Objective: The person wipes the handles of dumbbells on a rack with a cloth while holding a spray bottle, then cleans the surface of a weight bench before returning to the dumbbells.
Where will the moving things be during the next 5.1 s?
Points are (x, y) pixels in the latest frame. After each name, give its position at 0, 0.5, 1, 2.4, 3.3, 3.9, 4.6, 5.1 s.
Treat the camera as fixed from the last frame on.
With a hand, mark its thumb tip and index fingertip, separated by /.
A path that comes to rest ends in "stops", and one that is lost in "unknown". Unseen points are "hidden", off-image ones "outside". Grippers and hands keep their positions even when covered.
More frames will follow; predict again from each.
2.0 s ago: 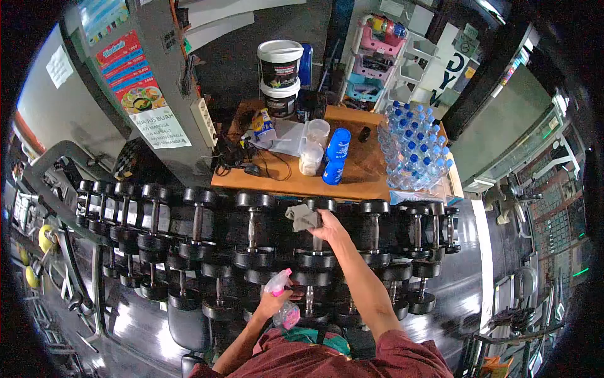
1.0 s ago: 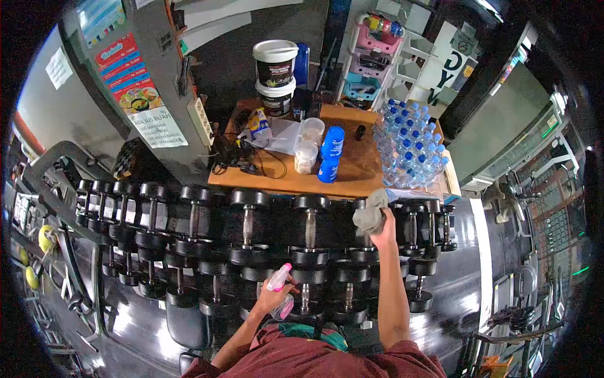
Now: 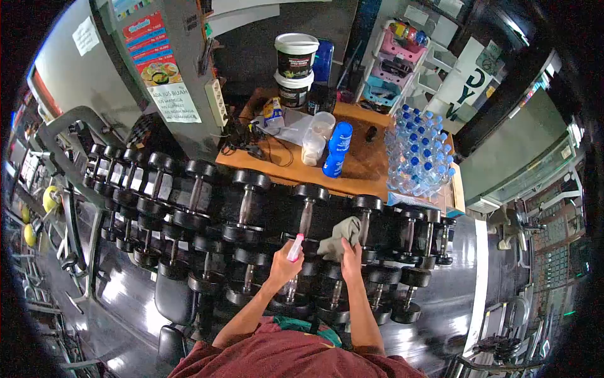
gray cleaning cloth: (340, 239) (297, 227) (274, 220) (320, 231) (299, 241) (298, 244) (295, 261) (291, 263)
clear spray bottle with pink nozzle: (293, 257) (274, 281) (262, 276) (261, 277) (253, 273) (247, 271) (252, 270) (246, 279)
left hand: (301, 255)/(298, 251) (283, 278)/(282, 270) (269, 273)/(270, 262) (271, 276)/(271, 268) (264, 271)/(264, 267) (258, 268)/(257, 258) (262, 269)/(263, 263) (257, 275)/(255, 268)
right hand: (344, 240)/(344, 235) (302, 235)/(294, 222) (283, 226)/(281, 215) (326, 236)/(329, 227) (282, 255)/(273, 247) (301, 260)/(293, 251) (311, 261)/(306, 256) (296, 257)/(290, 255)

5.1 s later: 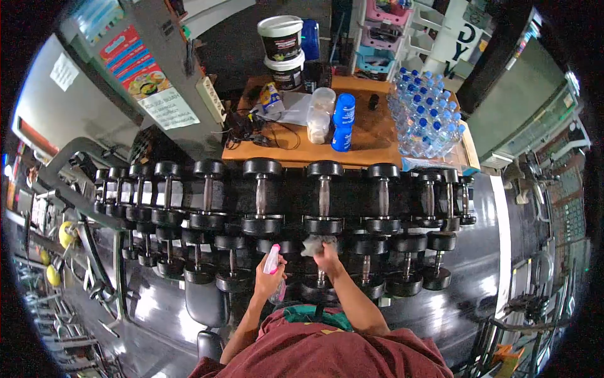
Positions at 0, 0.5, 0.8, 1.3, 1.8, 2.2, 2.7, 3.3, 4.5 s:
gray cleaning cloth: (316, 246) (330, 242) (355, 243) (370, 270) (336, 246) (316, 243) (335, 247) (335, 243) hidden
clear spray bottle with pink nozzle: (274, 269) (292, 280) (294, 290) (313, 277) (312, 279) (289, 305) (297, 302) (300, 302) (302, 304)
left hand: (284, 264)/(281, 257) (302, 273)/(298, 265) (305, 281)/(301, 279) (320, 275)/(317, 272) (317, 280)/(314, 277) (298, 302)/(296, 301) (305, 300)/(303, 299) stops
right hand: (320, 238)/(314, 238) (348, 241)/(342, 236) (366, 243)/(358, 236) (377, 268)/(370, 262) (335, 259)/(335, 249) (298, 252)/(296, 246) (339, 252)/(340, 241) (337, 245)/(337, 238) (328, 230)/(332, 231)

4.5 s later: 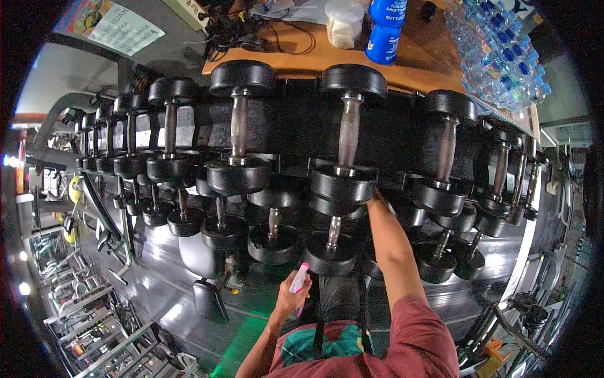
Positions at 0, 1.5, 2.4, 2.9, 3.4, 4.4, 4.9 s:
gray cleaning cloth: hidden (345, 220) (315, 218) (372, 223) (332, 247) (347, 263) (401, 258)
clear spray bottle with pink nozzle: (299, 284) (276, 284) (261, 279) (274, 284) (287, 281) (308, 296) (320, 275)
left hand: (311, 281)/(306, 278) (290, 284)/(290, 279) (276, 279)/(274, 275) (288, 285)/(287, 280) (299, 282)/(298, 277) (319, 291)/(317, 289) (327, 274)/(324, 272)
right hand: (350, 175)/(356, 176) (362, 213)/(360, 210) (329, 218)/(327, 213) (368, 231)/(375, 222) (337, 257)/(340, 246) (352, 263)/(356, 249) (410, 256)/(415, 243)

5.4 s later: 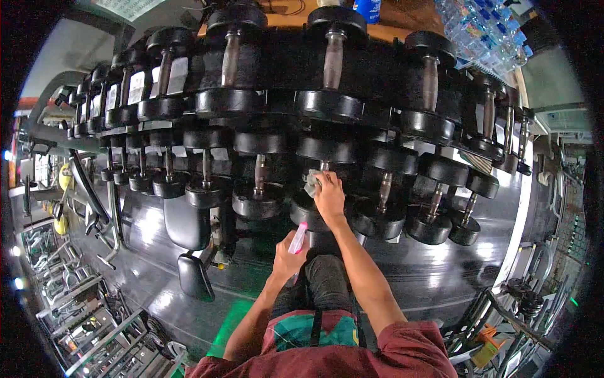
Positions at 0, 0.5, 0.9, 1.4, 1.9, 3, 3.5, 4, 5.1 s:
gray cleaning cloth: (312, 183) (298, 187) (292, 193) (332, 190) (323, 203) (336, 220) (304, 209) (338, 229) (321, 232)
clear spray bottle with pink nozzle: (297, 245) (277, 251) (276, 252) (279, 254) (283, 257) (261, 281) (252, 286) (258, 288) (275, 293)
left hand: (306, 241)/(303, 238) (287, 247)/(285, 244) (287, 247)/(284, 245) (290, 250)/(288, 247) (295, 253)/(292, 252) (272, 279)/(270, 276) (262, 284)/(261, 281) (269, 287)/(267, 284) (285, 291)/(283, 287)
right hand: (318, 188)/(318, 178) (300, 182)/(303, 175) (295, 192)/(296, 190) (338, 193)/(340, 193) (330, 206)/(327, 200) (336, 230)/(341, 222) (285, 224)/(286, 219) (340, 231)/(345, 222) (335, 227)/(334, 223)

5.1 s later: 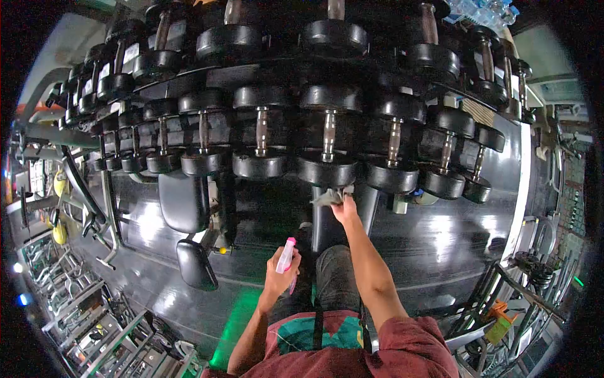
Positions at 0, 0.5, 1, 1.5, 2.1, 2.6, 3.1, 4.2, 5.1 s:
gray cleaning cloth: (330, 197) (325, 203) (313, 185) (324, 192) (328, 195) (388, 249) (397, 292) (435, 225) (507, 100)
clear spray bottle with pink nozzle: (287, 261) (283, 264) (276, 274) (275, 277) (270, 288) (271, 300) (273, 313) (297, 262) (432, 4)
left hand: (298, 257)/(295, 254) (296, 259)/(292, 257) (289, 270)/(285, 268) (288, 272)/(286, 269) (284, 286)/(283, 282) (286, 304)/(281, 298) (292, 319)/(288, 311) (330, 258)/(326, 247) outside
right hand: (345, 190)/(343, 185) (338, 204)/(337, 197) (327, 179)/(325, 176) (333, 185)/(327, 180) (340, 194)/(336, 187) (401, 245)/(390, 237) (409, 291)/(401, 285) (453, 226)/(439, 213) (519, 102)/(504, 88)

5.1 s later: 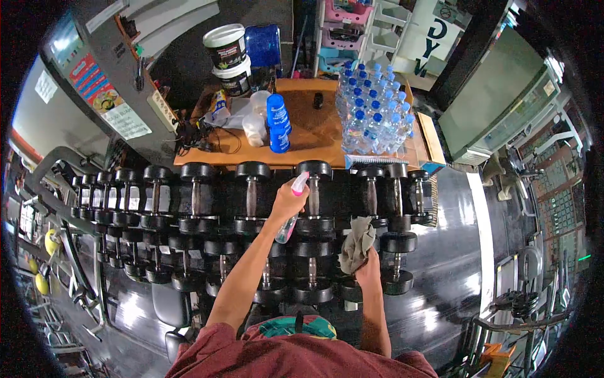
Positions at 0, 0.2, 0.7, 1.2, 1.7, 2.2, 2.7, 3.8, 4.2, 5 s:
gray cleaning cloth: (357, 245) (356, 233) (302, 168) (326, 160) (309, 167) (326, 165) (312, 157) (326, 199) (322, 195) (297, 183)
clear spray bottle with pink nozzle: (293, 202) (295, 196) (303, 234) (300, 232) (302, 231) (306, 228) (305, 228) (304, 229) (302, 231) (266, 262)
left hand: (308, 187)/(308, 181) (309, 183)/(308, 181) (311, 221)/(311, 217) (310, 223)/(309, 218) (311, 227)/(311, 220) (311, 231)/(309, 218) (311, 230)/(310, 215) (309, 229)/(308, 219) (310, 230)/(308, 222) (273, 258)/(272, 248)
right hand: (367, 242)/(358, 235) (368, 228)/(359, 220) (305, 170)/(301, 160) (330, 168)/(333, 157) (287, 180)/(286, 174) (330, 159)/(334, 153) (314, 149)/(310, 146) (329, 195)/(335, 187) (328, 179)/(331, 181) (306, 180)/(300, 173)

